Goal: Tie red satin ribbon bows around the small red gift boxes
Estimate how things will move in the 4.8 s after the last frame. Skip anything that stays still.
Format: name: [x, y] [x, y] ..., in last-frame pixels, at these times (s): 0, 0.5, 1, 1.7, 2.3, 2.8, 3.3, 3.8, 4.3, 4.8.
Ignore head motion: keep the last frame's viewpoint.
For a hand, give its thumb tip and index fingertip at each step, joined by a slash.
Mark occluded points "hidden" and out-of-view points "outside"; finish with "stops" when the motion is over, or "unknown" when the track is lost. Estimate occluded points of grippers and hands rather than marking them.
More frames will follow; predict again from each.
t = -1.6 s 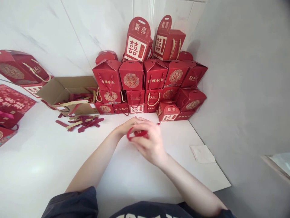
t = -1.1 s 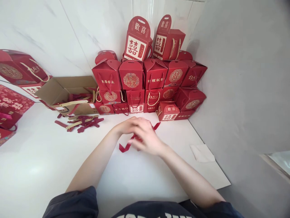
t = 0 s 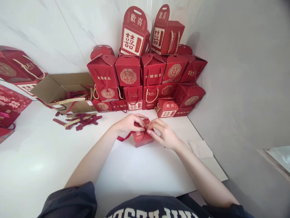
red satin ribbon: [140, 130] [148, 133] [148, 133] [148, 132] [147, 131] [147, 129] [148, 128] [154, 122] [150, 128] [146, 126]
left hand: [144, 130]/[145, 131] [141, 127]/[141, 128] [138, 129]/[144, 127] [138, 129]/[144, 127] [138, 128]/[144, 126] [138, 129]/[144, 127] [138, 129]/[145, 127] [138, 128]/[144, 127] [140, 128]/[145, 128] [141, 127]/[142, 123]
right hand: [149, 131]/[147, 130] [146, 126]/[142, 125] [146, 125]/[143, 126] [146, 125]/[142, 123] [148, 126]/[143, 122] [150, 127]/[145, 122] [148, 124]/[146, 120] [173, 115]/[169, 111] [154, 121]/[155, 128] [151, 125]/[156, 130]

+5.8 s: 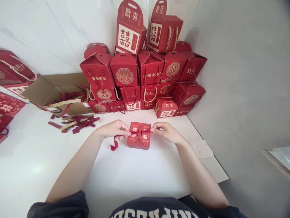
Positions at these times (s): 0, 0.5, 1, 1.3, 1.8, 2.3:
left hand: [131, 135]/[125, 139] [126, 143]/[125, 143] [139, 139]/[141, 136] [142, 139]/[145, 132] [136, 142]/[136, 139] [137, 137]/[126, 144]
right hand: [151, 129]/[155, 135] [151, 130]/[155, 135] [156, 135]/[155, 138] [151, 136]/[145, 137] [154, 129]/[157, 138] [150, 132]/[154, 137]

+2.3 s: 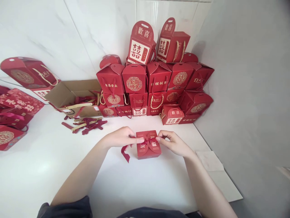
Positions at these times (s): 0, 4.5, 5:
red satin ribbon: [145, 140] [141, 146] [141, 146]
left hand: [144, 141]/[133, 147] [98, 108]/[97, 104] [83, 101]/[83, 100]
right hand: [157, 137]/[160, 143] [158, 142]/[160, 149] [158, 142]/[161, 149]

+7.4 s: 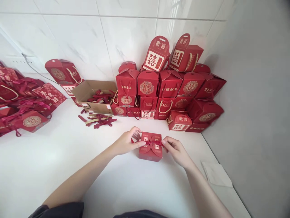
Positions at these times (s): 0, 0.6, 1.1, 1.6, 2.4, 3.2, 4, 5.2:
left hand: [145, 144]/[142, 135] [139, 149]/[136, 154] [149, 145]/[151, 147] [152, 149]/[156, 146] [153, 144]/[148, 141] [150, 143]/[145, 140] [151, 146]/[148, 141] [146, 140]/[143, 141]
right hand: [163, 141]/[167, 149] [162, 143]/[167, 150] [160, 143]/[163, 149] [159, 147]/[155, 148] [156, 140]/[155, 144] [152, 144]/[151, 144] [154, 145]/[150, 147] [153, 143]/[149, 142]

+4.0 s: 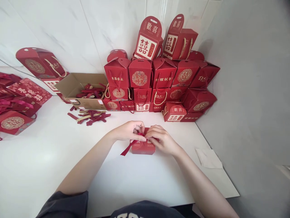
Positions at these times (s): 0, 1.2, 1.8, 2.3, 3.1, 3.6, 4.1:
red satin ribbon: [141, 137] [147, 140] [143, 139] [144, 141] [142, 143] stops
bunch of red satin ribbons: hidden hidden hidden hidden [20, 166] [44, 154] [56, 156]
left hand: [146, 139]/[142, 134] [140, 134]/[138, 135] [135, 141]/[132, 144] [128, 143]/[137, 151] [132, 145]/[135, 142] [73, 151]/[65, 147] [88, 153]/[78, 151]
right hand: [149, 138]/[145, 141] [148, 136]/[144, 135] [156, 138]/[157, 138] [153, 132]/[149, 131] [151, 138]/[152, 139] stops

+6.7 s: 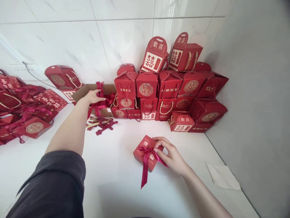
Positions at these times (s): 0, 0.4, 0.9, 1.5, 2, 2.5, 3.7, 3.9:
left hand: [106, 93]/[100, 88] [130, 119]/[130, 119] [143, 150]/[146, 147] [147, 148]/[144, 151] [147, 143]/[141, 149] [143, 142]/[138, 149] [149, 144]/[141, 153] [149, 142]/[140, 150]
right hand: [157, 148]/[157, 150] [158, 148]/[157, 151] [156, 149]/[157, 151] [157, 147]/[159, 154] [159, 145]/[160, 154] [161, 146]/[162, 153] [164, 158]/[165, 162] [166, 158]/[169, 167]

